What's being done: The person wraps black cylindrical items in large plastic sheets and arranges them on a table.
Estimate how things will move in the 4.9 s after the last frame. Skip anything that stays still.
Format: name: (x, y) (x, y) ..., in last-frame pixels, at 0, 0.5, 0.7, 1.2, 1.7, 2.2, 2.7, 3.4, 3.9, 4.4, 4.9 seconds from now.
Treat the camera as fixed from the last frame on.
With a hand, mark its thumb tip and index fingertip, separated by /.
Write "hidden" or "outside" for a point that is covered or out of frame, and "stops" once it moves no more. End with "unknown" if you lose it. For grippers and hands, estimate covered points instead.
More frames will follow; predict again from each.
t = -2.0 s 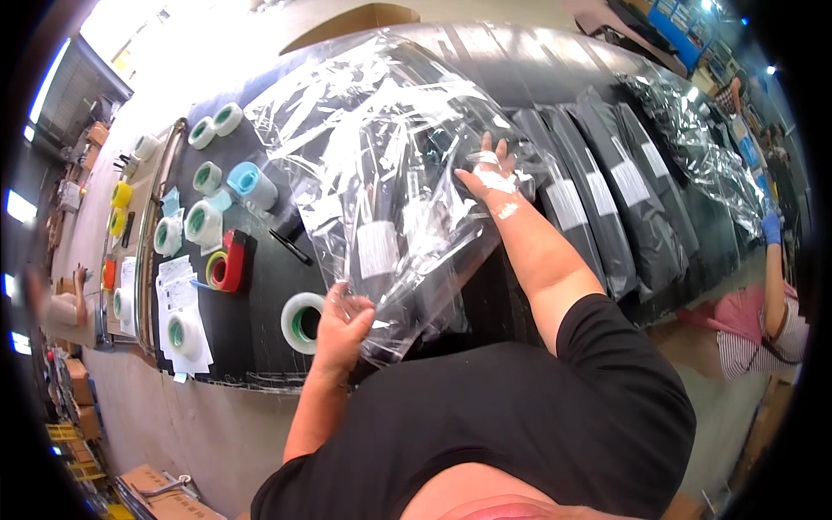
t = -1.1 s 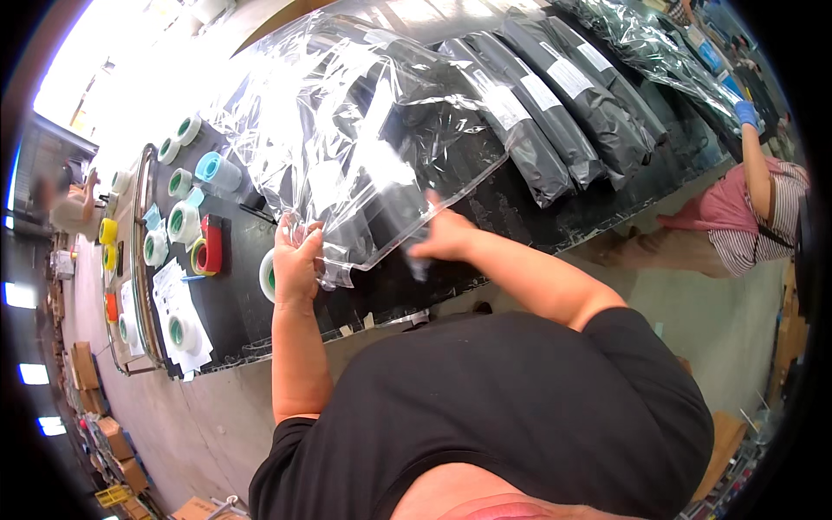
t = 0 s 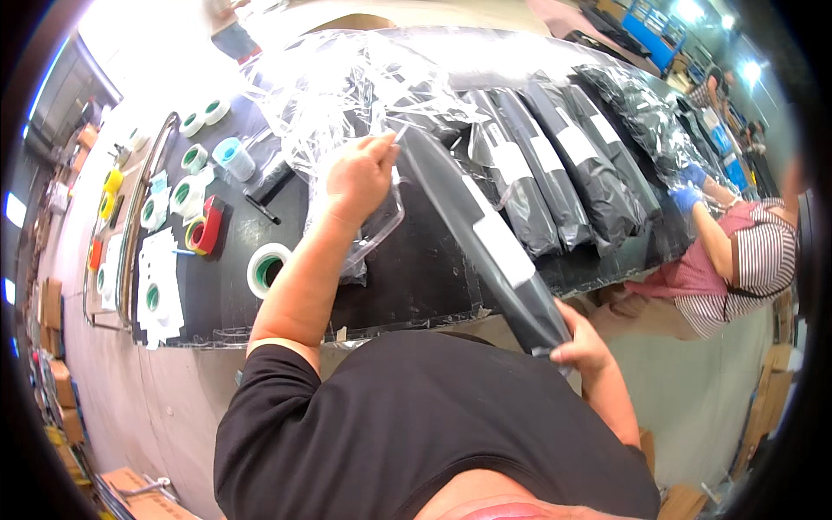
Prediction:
large clear plastic bag: (351, 130) (346, 128) (344, 129) (348, 121) (344, 127) (339, 127) (341, 144) (327, 144) (333, 139) (341, 149) (331, 163)
long black wrapped package with white label: (484, 234) (383, 114) (369, 120) (357, 84) (349, 90) (351, 82) (343, 81) stops
long black wrapped package with white label: (338, 188) (338, 188) (338, 188) (338, 188) (338, 188) (338, 188) (338, 188) (354, 183) (420, 250) (507, 290) (448, 183)
left hand: (393, 149)/(390, 138) (349, 209)/(303, 179) (352, 246)/(346, 238) (341, 268)/(343, 258) (346, 273)/(347, 264) (350, 270)/(350, 259) (343, 248)/(344, 245) (336, 237)/(350, 239) (332, 252)/(307, 241) (385, 226)/(359, 188) (376, 225)/(380, 220)
right hand: (555, 356)/(536, 297) (416, 152)/(433, 117) (405, 171)/(441, 126) (377, 110)/(418, 84) (398, 102)/(432, 90) (372, 113)/(383, 103) (454, 212)/(458, 215) (386, 247)/(397, 198) (454, 318)/(470, 252) (518, 391)/(535, 357) (505, 323)/(503, 256)

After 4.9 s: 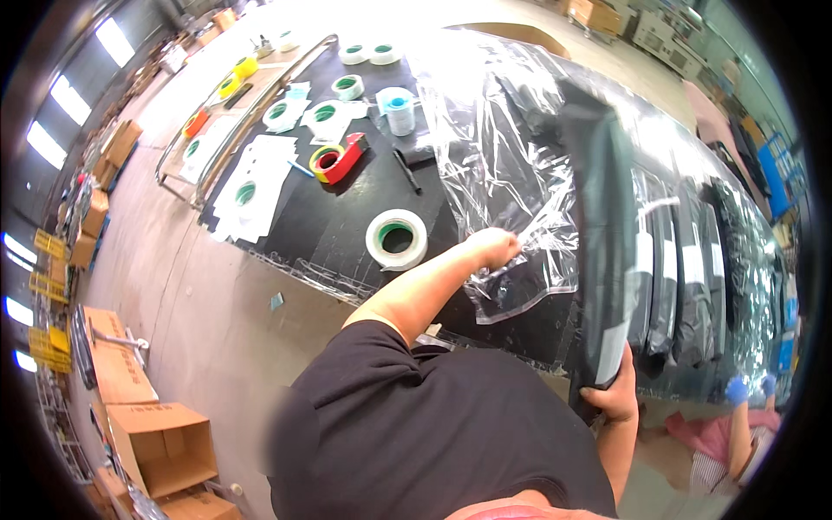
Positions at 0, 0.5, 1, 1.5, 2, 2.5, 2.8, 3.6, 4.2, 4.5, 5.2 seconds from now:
large clear plastic bag: (501, 169) (502, 139) (518, 116) (523, 118) (534, 155) (566, 175) (547, 174) (536, 140) (547, 101) (573, 131) (564, 127)
long black wrapped package with white label: (606, 253) (575, 264) (524, 119) (514, 120) (509, 96) stops
long black wrapped package with white label: (641, 260) (641, 260) (641, 260) (641, 260) (641, 260) (625, 268) (644, 325) (562, 209) (482, 107) (486, 93) (486, 93)
long black wrapped package with white label: (664, 263) (664, 263) (664, 263) (664, 263) (664, 263) (664, 263) (664, 263) (664, 263) (664, 263) (666, 254) (662, 282)
left hand: (514, 247)/(517, 244) (566, 237)/(572, 226) (583, 242)/(595, 227) (498, 193)/(471, 160) (456, 227)/(449, 203) (527, 271)/(545, 215) (520, 242)/(520, 237) (570, 214)/(574, 206) (573, 214)/(586, 206) (543, 193)/(555, 194) (525, 153)/(537, 145)
right hand: (586, 395)/(611, 337) (592, 352)/(598, 306) (516, 159)/(527, 142) (523, 147)/(533, 121) (537, 233)/(537, 212) (609, 312)/(646, 290) (610, 392)/(624, 363) (584, 301)/(590, 255) (503, 174)/(513, 145) (651, 273)/(669, 265) (634, 360)/(641, 333)

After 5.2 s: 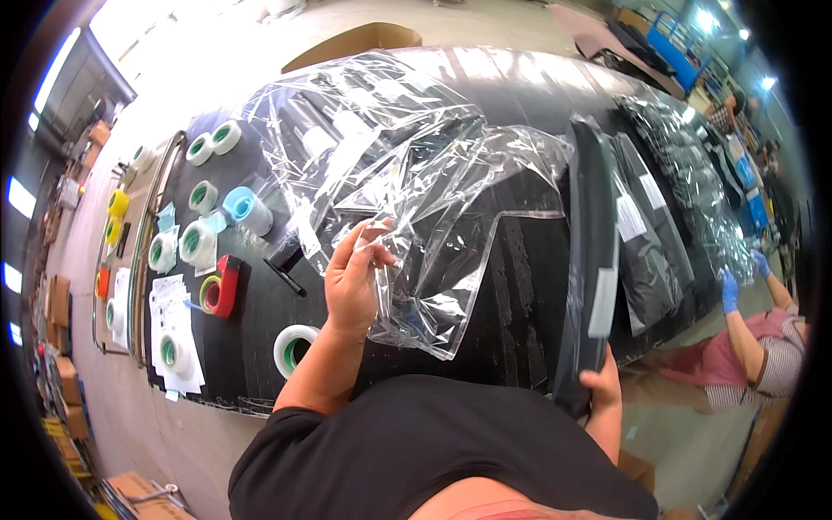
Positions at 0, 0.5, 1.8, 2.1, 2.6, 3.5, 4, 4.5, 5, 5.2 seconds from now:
large clear plastic bag: (397, 182) (350, 184) (393, 191) (399, 184) (395, 183) (387, 187) (413, 216) (406, 223) (454, 319) (466, 341)
long black wrapped package with white label: (383, 101) hidden (370, 111) (340, 121) (340, 121) (340, 121) (361, 142) (389, 171) (426, 211) (465, 242)
long black wrapped package with white label: (354, 130) (354, 130) (354, 130) (354, 130) (354, 130) (354, 130) (359, 151) (367, 178) (378, 213) (416, 236)
long black wrapped package with white label: (322, 148) (322, 148) (322, 148) (322, 148) (322, 148) (322, 148) (329, 172) (339, 203) (353, 245) (388, 267)
long black wrapped package with white label: (591, 266) (495, 290) (303, 175) (303, 175) hidden hidden hidden hidden hidden (358, 296)
long black wrapped package with white label: (395, 96) (395, 96) (395, 96) (395, 96) (372, 104) (351, 108) (378, 127) (412, 155) (456, 192) (497, 232)
long black wrapped package with white label: (421, 86) (421, 86) (421, 86) (426, 86) (395, 87) (374, 90) (403, 110) (441, 139) (487, 179) (529, 228)
left hand: (361, 245)/(373, 222) (442, 251)/(456, 233) (379, 283)/(370, 273) (374, 289)/(365, 281) (388, 293)/(377, 284) (384, 287)/(373, 279) (375, 302)/(366, 297) (351, 322)/(353, 327) (357, 403)/(362, 399) (367, 450)/(374, 447)
right hand: (584, 376)/(587, 330) (550, 389)/(533, 340) (400, 148)/(416, 147) (456, 114)/(475, 126) (441, 119)/(456, 121) (379, 198)/(382, 184) (582, 266)/(602, 257) (533, 203)/(528, 212) (590, 321)/(589, 327) (598, 378)/(595, 385)

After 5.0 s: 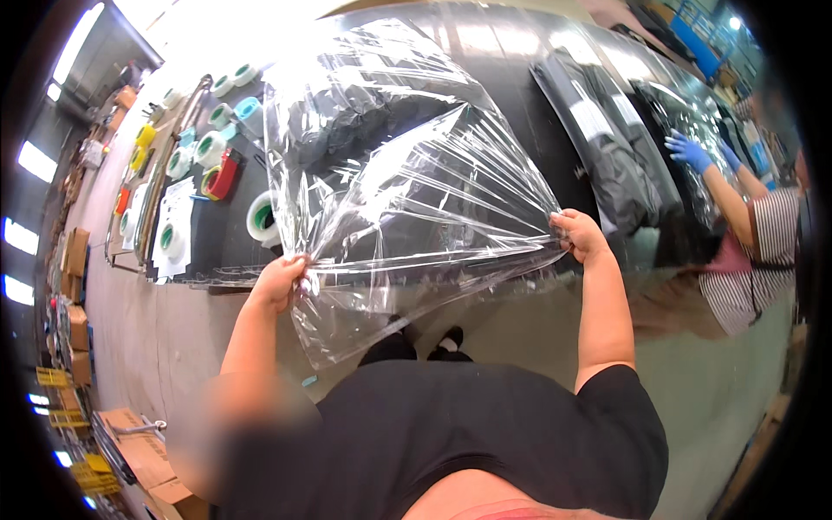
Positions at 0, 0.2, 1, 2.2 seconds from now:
large clear plastic bag: (397, 182) (412, 213) (416, 260) hidden
long black wrapped package with white label: (374, 91) (400, 107) hidden hidden
long black wrapped package with white label: (345, 104) (371, 117) hidden hidden
long black wrapped package with white label: (316, 117) (339, 128) hidden hidden
long black wrapped package with white label: (400, 78) (429, 100) hidden hidden
long black wrapped package with white label: (426, 68) (458, 95) hidden hidden
left hand: (304, 264)/(312, 264) (311, 326)/(319, 327) (320, 379)/(327, 380) (316, 490)/(320, 491)
right hand: (551, 216)/(552, 223) (569, 291)/(566, 300) (586, 330)/(583, 340) (261, 345)/(268, 339)

